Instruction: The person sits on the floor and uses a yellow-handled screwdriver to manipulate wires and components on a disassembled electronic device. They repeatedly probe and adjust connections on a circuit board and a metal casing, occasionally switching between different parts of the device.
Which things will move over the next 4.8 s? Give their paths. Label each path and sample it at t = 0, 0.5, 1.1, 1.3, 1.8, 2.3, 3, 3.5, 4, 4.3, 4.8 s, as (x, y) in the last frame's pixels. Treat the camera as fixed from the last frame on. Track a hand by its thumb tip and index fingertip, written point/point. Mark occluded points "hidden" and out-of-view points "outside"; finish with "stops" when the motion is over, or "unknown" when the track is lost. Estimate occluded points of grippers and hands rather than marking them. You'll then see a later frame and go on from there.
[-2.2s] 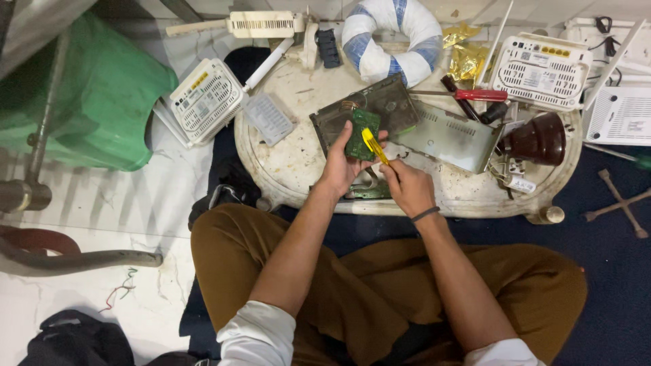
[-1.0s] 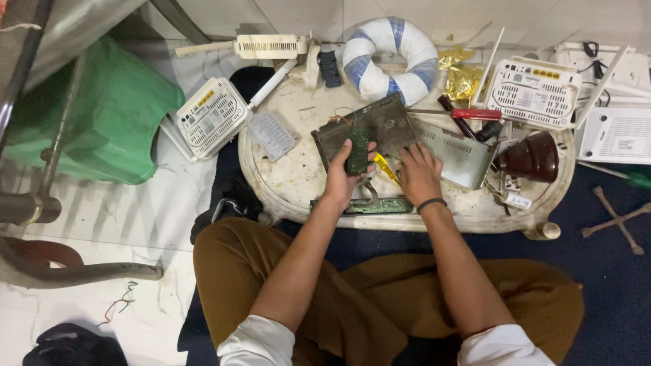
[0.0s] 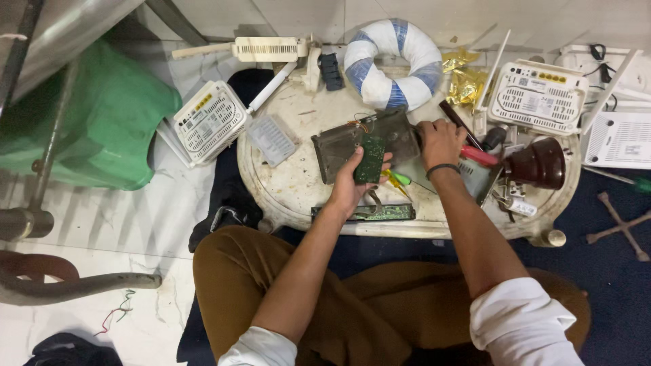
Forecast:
small green circuit board with wires: (370, 160) (368, 159) (359, 152) (355, 152) (358, 152) (359, 153) (358, 154) (356, 155) (361, 163) stops
long red-handled metal file: (461, 148) (465, 139) (455, 177) (420, 205) (406, 201) (407, 200) (408, 202) (405, 201) (408, 190) (412, 188) (413, 200)
left hand: (358, 147)/(380, 146) (355, 147)/(378, 144) (333, 140)/(369, 137) (332, 140)/(364, 138) (336, 141)/(370, 142) (337, 142)/(369, 142) (337, 142)/(368, 142) (336, 143)/(368, 144) (352, 145)/(362, 142) (354, 147)/(353, 145) (340, 146)/(342, 140)
right hand: (425, 130)/(422, 125) (431, 131)/(430, 119) (440, 152)/(434, 135) (408, 195)/(406, 171) (403, 202)/(393, 180) (401, 199)/(392, 179) (401, 200)/(391, 179) (399, 202)/(387, 181) (406, 189)/(406, 171) (409, 186)/(410, 169) (401, 192)/(398, 174)

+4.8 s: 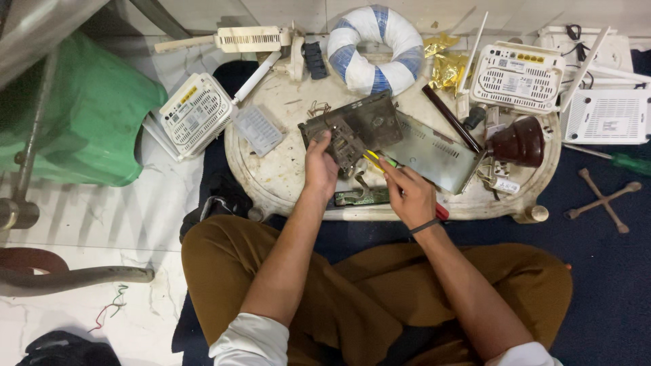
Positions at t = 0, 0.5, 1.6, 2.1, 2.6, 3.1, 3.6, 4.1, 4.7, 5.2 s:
small green circuit board with wires: (344, 148) (326, 152) (335, 151) (335, 152) (334, 151) (340, 153) (347, 152) (349, 153) (341, 154) (362, 158)
long red-handled metal file: (397, 179) (406, 164) (389, 180) (388, 180) (387, 177) (397, 163) (389, 173) (388, 173) (427, 151) (437, 146)
left hand: (326, 134)/(328, 129) (312, 135)/(343, 116) (314, 134)/(341, 127) (315, 135)/(339, 125) (314, 133)/(338, 125) (320, 130)/(349, 127) (328, 136)/(343, 128) (331, 140)/(344, 130) (325, 135)/(351, 125) (355, 140)/(362, 127)
right hand: (387, 175)/(383, 158) (400, 165)/(401, 147) (384, 186)/(368, 168) (386, 183)/(373, 163) (386, 179)/(376, 159) (395, 168)/(395, 149) (387, 173)/(383, 156) (386, 175)/(383, 156) (424, 155)/(431, 133) (427, 156)/(442, 126)

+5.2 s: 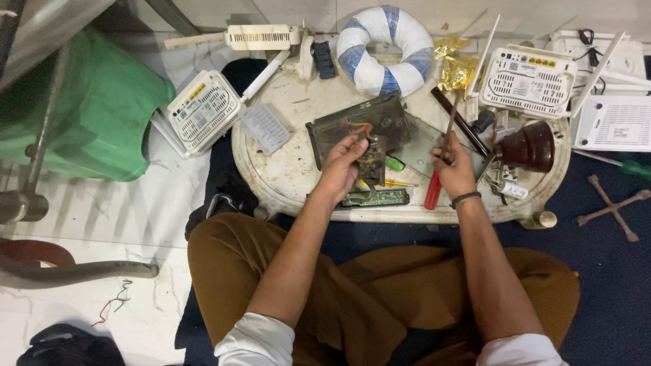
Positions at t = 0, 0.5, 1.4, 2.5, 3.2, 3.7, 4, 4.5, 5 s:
long red-handled metal file: (445, 150) (443, 141) (443, 131) stops
left hand: (364, 142)/(370, 129) (354, 142)/(358, 139) (385, 169)/(383, 149) (389, 179)/(397, 147) (385, 184)/(400, 148) (382, 174)/(389, 146) (388, 180)/(392, 168) (380, 183)/(383, 150) (373, 166)/(389, 146)
right hand: (435, 160)/(450, 130) (443, 150)/(442, 132) (392, 163)/(394, 149) (391, 167)/(396, 159) (394, 170)/(399, 165) (395, 165)/(417, 136) (387, 163)/(387, 152) (394, 162)/(395, 156) (399, 156)/(396, 148)

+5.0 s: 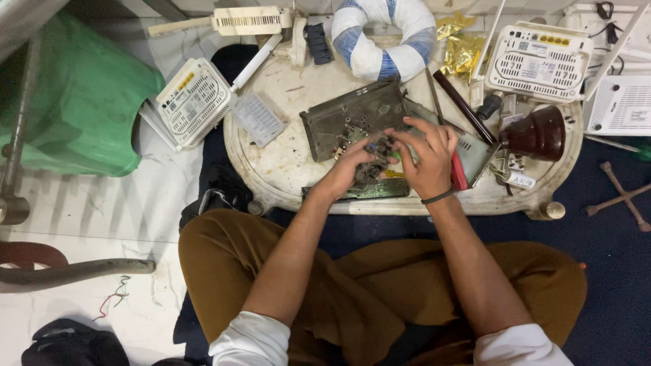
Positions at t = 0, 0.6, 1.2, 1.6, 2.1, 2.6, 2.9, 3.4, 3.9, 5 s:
small green circuit board with wires: (374, 159) (367, 158) (371, 158) (384, 150) (434, 142) (416, 153) (406, 155) (404, 162) (394, 163) (393, 160)
left hand: (372, 155)/(391, 131) (361, 146)/(382, 124) (366, 151)/(388, 128) (369, 140)/(384, 124) (321, 125)/(317, 104) (342, 145)/(337, 129) (351, 154)/(338, 131) (348, 143)/(338, 130) (353, 137)/(346, 126) (352, 134)/(343, 136)
right hand: (401, 144)/(398, 135) (406, 138)/(420, 111) (414, 138)/(418, 123) (444, 128)/(445, 118) (478, 122)/(472, 113) (437, 127)/(438, 118) (420, 133)/(420, 122) (414, 135)/(409, 124) (374, 165)/(373, 150) (373, 159)/(376, 145)

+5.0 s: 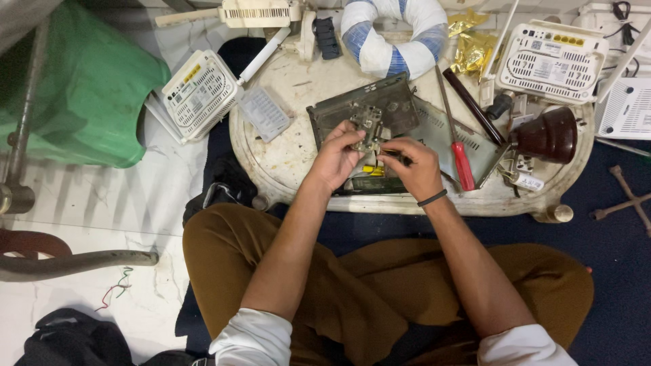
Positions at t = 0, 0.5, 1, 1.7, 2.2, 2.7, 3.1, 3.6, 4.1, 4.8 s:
grey circuit board with metal components: (367, 129) (372, 132) (370, 130) (369, 128) (383, 129) (387, 128) (387, 130) (387, 128) (382, 126) (369, 135)
left hand: (361, 133)/(351, 134) (369, 137)/(356, 135) (367, 137)/(356, 134) (367, 135)/(357, 132) (384, 142)/(375, 139) (383, 144)/(378, 141) (383, 143)/(380, 142) (375, 140)/(373, 139) (365, 141)/(362, 138) (357, 146)/(377, 111)
right hand: (381, 159)/(384, 145) (383, 155)/(387, 143) (384, 152)/(391, 143) (393, 149)/(393, 142) (393, 146)/(398, 146) (393, 145)/(399, 149) (393, 147)/(397, 153) (390, 146)/(396, 149) (389, 145)/(392, 144) (385, 153)/(387, 143)

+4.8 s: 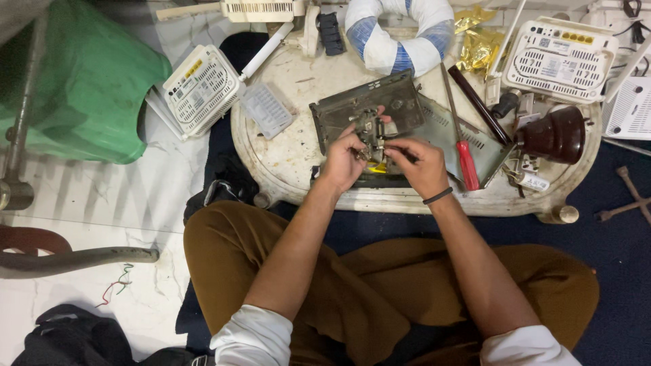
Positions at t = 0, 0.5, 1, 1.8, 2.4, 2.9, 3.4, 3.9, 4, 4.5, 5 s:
grey circuit board with metal components: (371, 134) (378, 135) (383, 140) (384, 143) (381, 136) (378, 124) (372, 125) (376, 127) stops
left hand: (360, 144)/(380, 109) (375, 162)/(382, 105) (384, 168)/(389, 112) (387, 171)/(393, 115) (379, 160)/(389, 110) (369, 136)/(373, 119) (361, 125)/(369, 120) (374, 131)/(381, 125) (374, 133)/(378, 117) (372, 130)/(378, 117) (385, 152)/(383, 124)

